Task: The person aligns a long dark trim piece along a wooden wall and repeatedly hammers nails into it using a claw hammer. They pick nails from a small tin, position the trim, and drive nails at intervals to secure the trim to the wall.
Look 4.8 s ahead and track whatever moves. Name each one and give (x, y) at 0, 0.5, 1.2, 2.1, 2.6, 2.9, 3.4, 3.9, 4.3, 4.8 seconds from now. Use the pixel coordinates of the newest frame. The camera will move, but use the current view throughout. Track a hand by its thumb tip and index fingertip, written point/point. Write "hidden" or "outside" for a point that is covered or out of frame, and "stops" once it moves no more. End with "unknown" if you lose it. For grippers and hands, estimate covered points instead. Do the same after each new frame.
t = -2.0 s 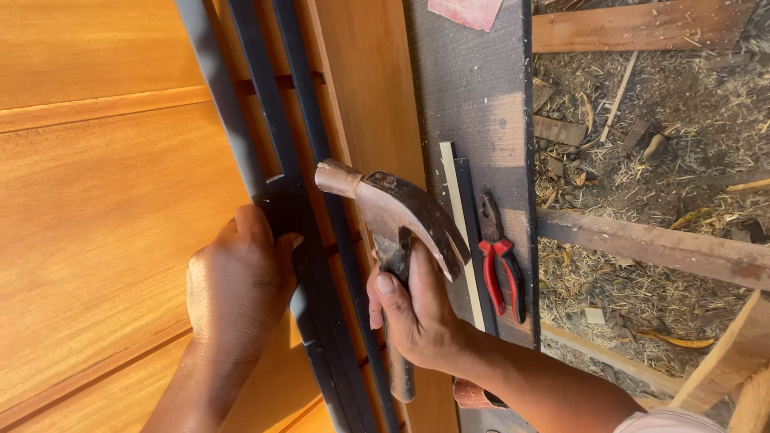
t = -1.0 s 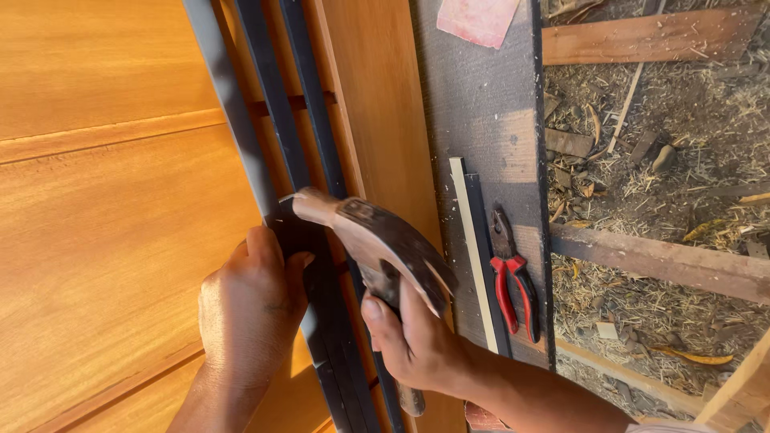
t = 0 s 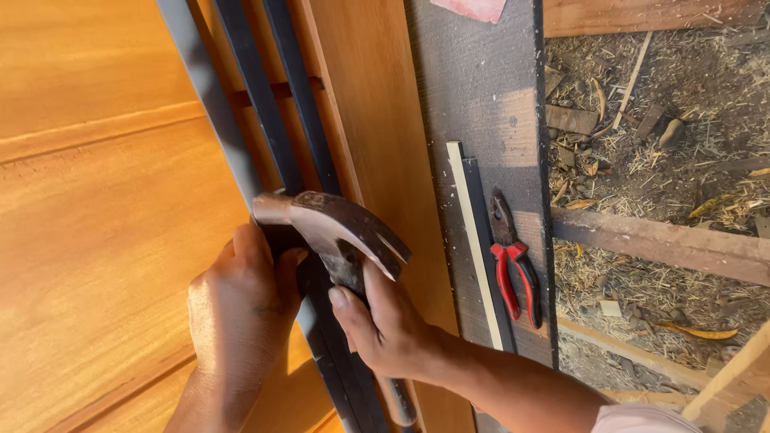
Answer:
claw hammer with dark handle: (343, 259) (407, 285) (370, 288) (391, 299) (341, 276) (335, 259) outside outside outside outside
left hand: (299, 249)/(271, 258) (304, 257)/(267, 266) (303, 255)/(268, 264) (301, 256)/(268, 263) (291, 249)/(259, 259) (301, 243)/(268, 251) (305, 258)/(277, 254) (441, 427)/(425, 427) outside outside
right hand: (348, 310)/(347, 300) (375, 304)/(368, 288) (356, 313)/(355, 309) (354, 311)/(346, 272) (328, 297)/(330, 281) (337, 299)/(333, 257) outside outside outside outside

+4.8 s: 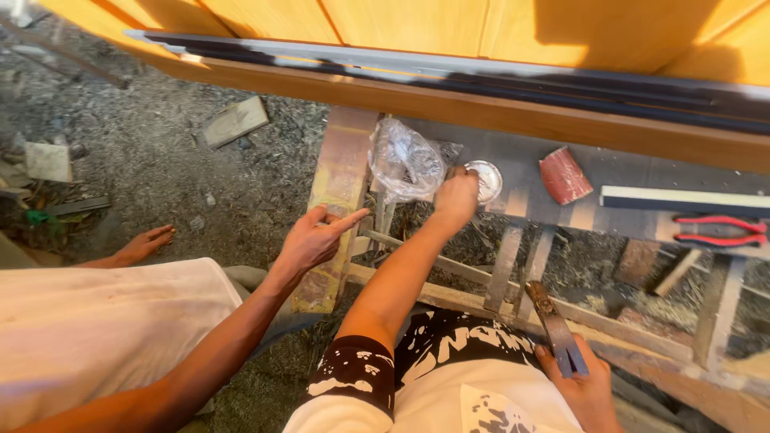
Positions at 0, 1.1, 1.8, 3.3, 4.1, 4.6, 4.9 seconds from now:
claw hammer with dark handle: (556, 331) (548, 317) (522, 310) (522, 310) (523, 314) (513, 304) (527, 301)
red and black pliers: (728, 230) (728, 230) (728, 230) (341, 172) hidden hidden hidden
left hand: (465, 189)/(467, 179) (422, 220)/(433, 212) (469, 176)/(471, 165) (314, 232)/(327, 219) (546, 169)/(555, 163) (749, 229)/(759, 229) outside
right hand: (541, 353)/(550, 347) (545, 318)/(560, 307) (659, 262)/(655, 277) (359, 165)/(371, 168) (512, 328)/(534, 305) (534, 322)/(545, 305) (566, 329)/(565, 324)

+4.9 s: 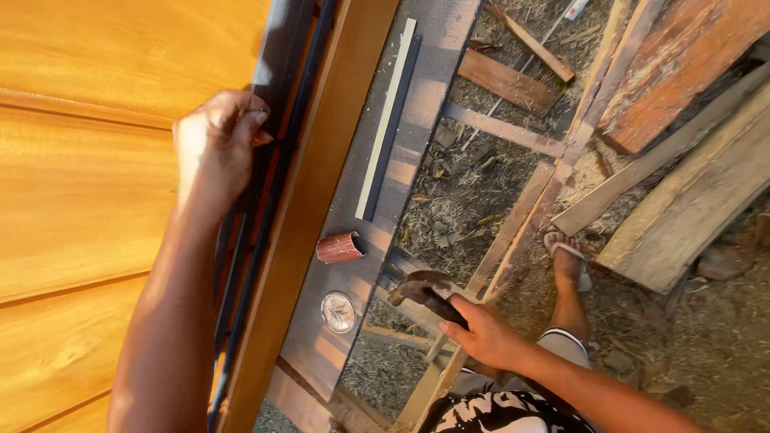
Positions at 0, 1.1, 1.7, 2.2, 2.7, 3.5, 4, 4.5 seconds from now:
claw hammer with dark handle: (448, 310) (421, 295) (415, 293) (385, 251) (305, 151) (316, 156) (364, 171) (413, 196)
small thin nail: (255, 111) (276, 60) hidden hidden hidden hidden hidden hidden
left hand: (261, 111)/(262, 109) (262, 57)/(276, 57) (267, 54)/(278, 57) (272, 62)/(271, 59) (273, 63)/(275, 58) (271, 60)/(274, 55) (264, 66)/(268, 62) (250, 95)/(250, 101)
right hand: (441, 325)/(445, 315) (415, 297)/(412, 293) (410, 294)/(412, 294) (383, 246)/(383, 242) (305, 143)/(318, 123) (311, 144)/(323, 122) (353, 172)/(351, 165) (391, 194)/(390, 194)

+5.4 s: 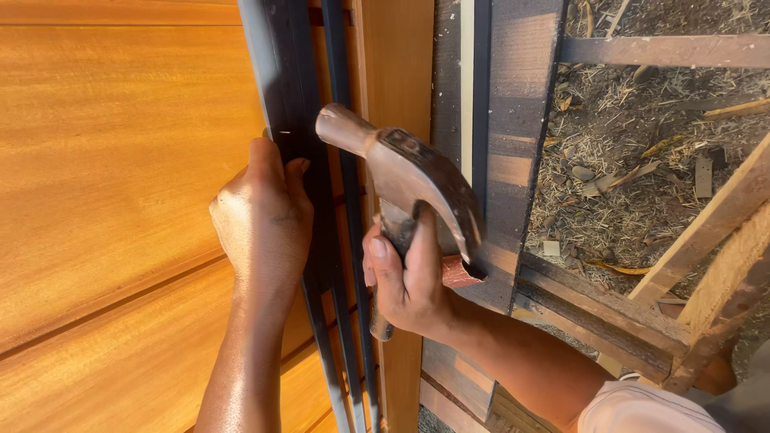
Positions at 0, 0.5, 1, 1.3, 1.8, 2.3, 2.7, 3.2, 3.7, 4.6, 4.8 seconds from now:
claw hammer with dark handle: (399, 219) (378, 213) (370, 212) (363, 201) (342, 184) (343, 194) (577, 272) outside outside outside outside
left hand: (295, 156)/(278, 174) (298, 153)/(282, 164) (294, 153)/(280, 162) (295, 151)/(281, 160) (296, 152)/(283, 163) (296, 163)/(283, 170) (308, 181)/(274, 184) outside (464, 386)/(462, 382) (466, 369)/(482, 360) (467, 368)/(479, 357)
right hand: (369, 237)/(375, 206) (360, 235)/(370, 209) (355, 232)/(364, 195) (355, 225)/(364, 193) (339, 216)/(348, 178) (335, 223)/(347, 181) (541, 319)/(540, 302) outside outside outside outside

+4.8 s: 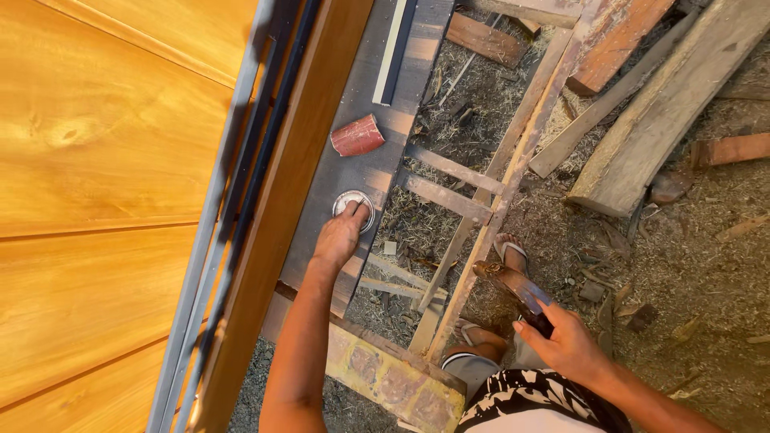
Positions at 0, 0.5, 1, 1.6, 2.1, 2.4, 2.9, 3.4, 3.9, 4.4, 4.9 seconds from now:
claw hammer with dark handle: (527, 303) (524, 354) (463, 258) (442, 237) (441, 229) (423, 198) (332, 63) (338, 69) (389, 85) (359, 89) (327, 80)
left hand: (352, 227)/(366, 214) (349, 211)/(350, 205) (282, 45)/(288, 43) outside outside outside outside outside (281, 7)/outside (266, 18)/(255, 30) (274, 10)/(268, 18)
right hand: (518, 328)/(515, 298) (507, 371)/(510, 352) (447, 274)/(442, 260) (429, 250)/(424, 223) (427, 240)/(421, 218) (411, 205)/(406, 199) (326, 67)/(328, 50) (321, 58)/(327, 39) (380, 90)/(367, 88) (352, 93)/(340, 89) (321, 91)/(315, 81)

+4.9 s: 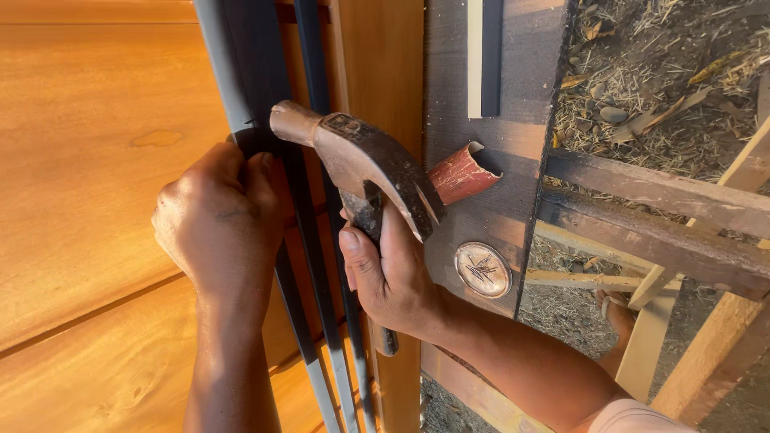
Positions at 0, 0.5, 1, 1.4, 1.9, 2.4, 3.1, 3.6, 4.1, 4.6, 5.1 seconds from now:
claw hammer with dark handle: (365, 204) (354, 211) (368, 223) (336, 204) (358, 216) (316, 181) (339, 205) (429, 219) (641, 356) (619, 284) (615, 271)
left hand: (264, 146)/(261, 164) (266, 139)/(260, 164) (270, 142)/(262, 165) (268, 142)/(259, 173) (265, 137)/(255, 163) (263, 147)/(258, 173) (262, 136)/(252, 162) (268, 146)/(255, 170) (317, 230)/(299, 248) outside outside
right hand: (355, 235)/(350, 211) (338, 229)/(345, 188) (332, 229)/(336, 206) (329, 222)/(333, 199) (326, 217)/(332, 198) (312, 213)/(316, 185) (304, 195)/(307, 156) (421, 275)/(412, 250) (634, 380)/(650, 342) (560, 283)/(563, 252) (567, 275)/(563, 242)

